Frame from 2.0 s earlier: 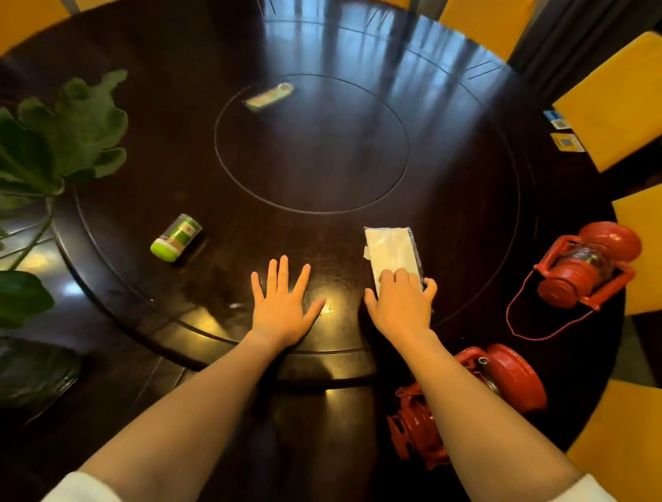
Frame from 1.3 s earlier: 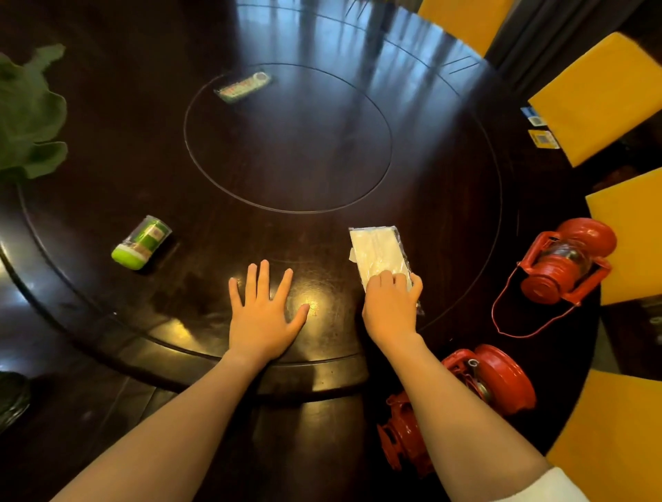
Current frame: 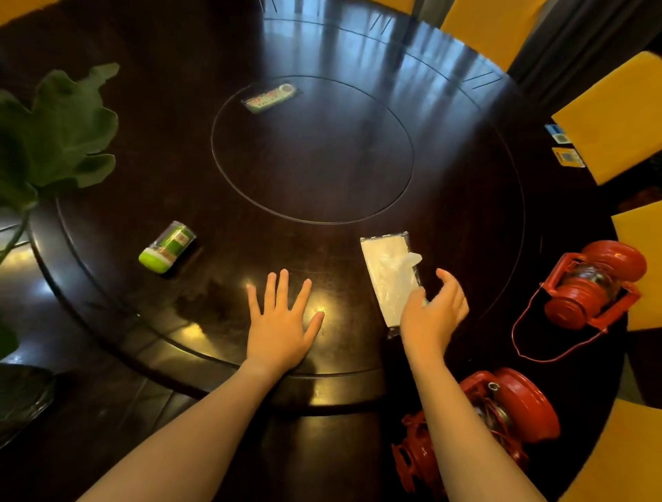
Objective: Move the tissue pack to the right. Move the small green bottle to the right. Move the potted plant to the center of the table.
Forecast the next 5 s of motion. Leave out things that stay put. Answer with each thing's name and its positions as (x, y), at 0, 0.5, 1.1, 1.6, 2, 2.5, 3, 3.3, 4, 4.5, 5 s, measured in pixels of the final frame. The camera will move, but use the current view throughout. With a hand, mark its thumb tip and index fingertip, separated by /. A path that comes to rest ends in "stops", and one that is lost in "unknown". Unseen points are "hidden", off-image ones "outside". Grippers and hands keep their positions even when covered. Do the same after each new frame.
small green-capped bottle: (167, 247) (167, 247) (167, 247) (158, 241) (159, 232) (163, 235) (167, 239) stops
leafy plant in glass vase: (21, 398) (21, 398) (21, 398) (21, 398) (21, 398) (21, 398) (21, 398) (21, 398) (21, 398) (21, 398) outside
left hand: (318, 312)/(305, 281) (277, 303)/(280, 278) (181, 271)/(139, 244) (163, 252)/(132, 238) (171, 230)/(138, 204) (179, 241)/(142, 213) (218, 303)/(183, 265) (265, 316)/(254, 279) (192, 357)/(184, 337) outside outside
right hand: (421, 290)/(439, 271) (289, 303)/(291, 272) (263, 310)/(279, 275) (262, 313)/(278, 276) (262, 312)/(277, 275) (263, 311)/(278, 275) (262, 311)/(278, 274) (265, 311)/(279, 274) (261, 309)/(278, 276) (36, 407)/(6, 342) outside

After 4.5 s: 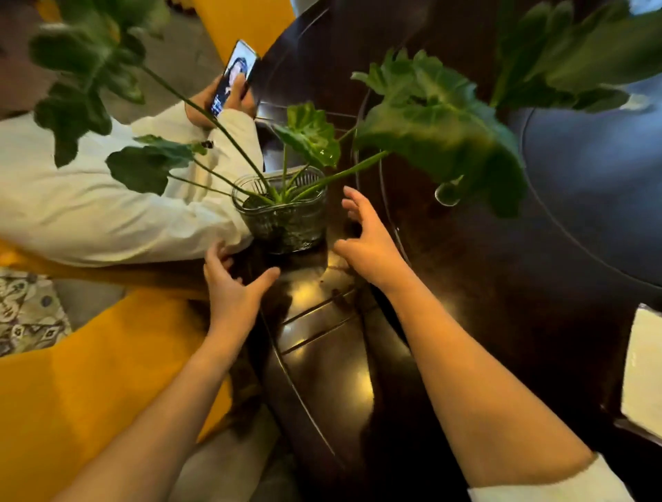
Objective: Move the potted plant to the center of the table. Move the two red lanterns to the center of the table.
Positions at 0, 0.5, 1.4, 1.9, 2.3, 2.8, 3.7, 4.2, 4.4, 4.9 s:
leafy plant in glass vase: (283, 212) (282, 208) (586, 107) outside outside outside outside stops
left hand: (274, 269)/(225, 240) (282, 234)/(261, 205) (569, 131)/(552, 58) outside outside outside outside outside (605, 244)/(627, 231) (543, 391)/(568, 346)
right hand: (335, 248)/(343, 193) (286, 230)/(301, 193) (561, 145)/(611, 99) outside outside outside outside outside (640, 275)/outside (542, 423)/(638, 418)

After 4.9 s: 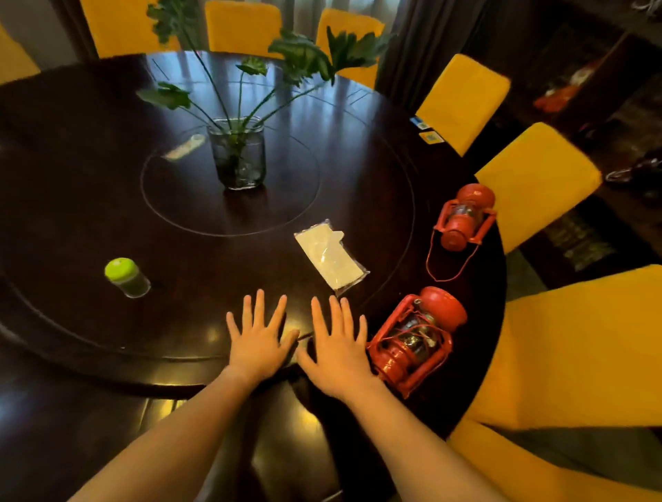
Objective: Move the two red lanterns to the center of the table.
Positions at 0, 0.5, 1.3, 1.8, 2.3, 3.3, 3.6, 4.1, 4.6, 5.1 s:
red lantern: (416, 340) (416, 340) (419, 343) (428, 335) (449, 308) (371, 194) (331, 156) (321, 171) (321, 174) (325, 169)
left hand: (295, 328)/(280, 294) (303, 334)/(287, 304) (303, 335)/(286, 304) (302, 334)/(287, 304) (302, 333)/(287, 304) (303, 331)/(289, 307) (303, 341)/(288, 310) (297, 335)/(287, 310) stops
right hand: (299, 347)/(317, 297) (358, 411)/(367, 394) (377, 403)/(367, 381) (389, 396)/(373, 368) (414, 327)/(408, 289) (369, 157)/(389, 127) (327, 111)/(354, 82) (310, 132)/(319, 118) (318, 132)/(318, 124) (353, 191)/(361, 166)

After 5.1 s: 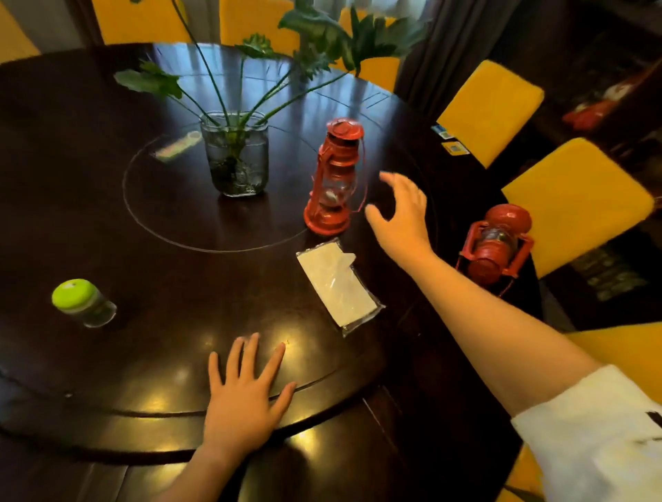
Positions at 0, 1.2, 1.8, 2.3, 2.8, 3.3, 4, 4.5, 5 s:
red lantern: (496, 245) (496, 245) (504, 241) (531, 234) (383, 224) (222, 207) (160, 199) (157, 199) (130, 197)
left hand: (291, 384)/(281, 347) (295, 382)/(282, 344) (292, 382)/(279, 345) (290, 383)/(279, 346) (292, 389)/(279, 359) (288, 388)/(278, 358) (291, 395)/(281, 360) (291, 401)/(281, 371) (292, 401)/(281, 368)
right hand: (370, 209)/(381, 178) (486, 291)/(475, 253) (497, 285)/(480, 262) (524, 270)/(542, 228) (407, 163)/(411, 139) (199, 159)/(210, 122) (109, 145)/(129, 107) (114, 143)/(135, 126) (76, 139)/(99, 123)

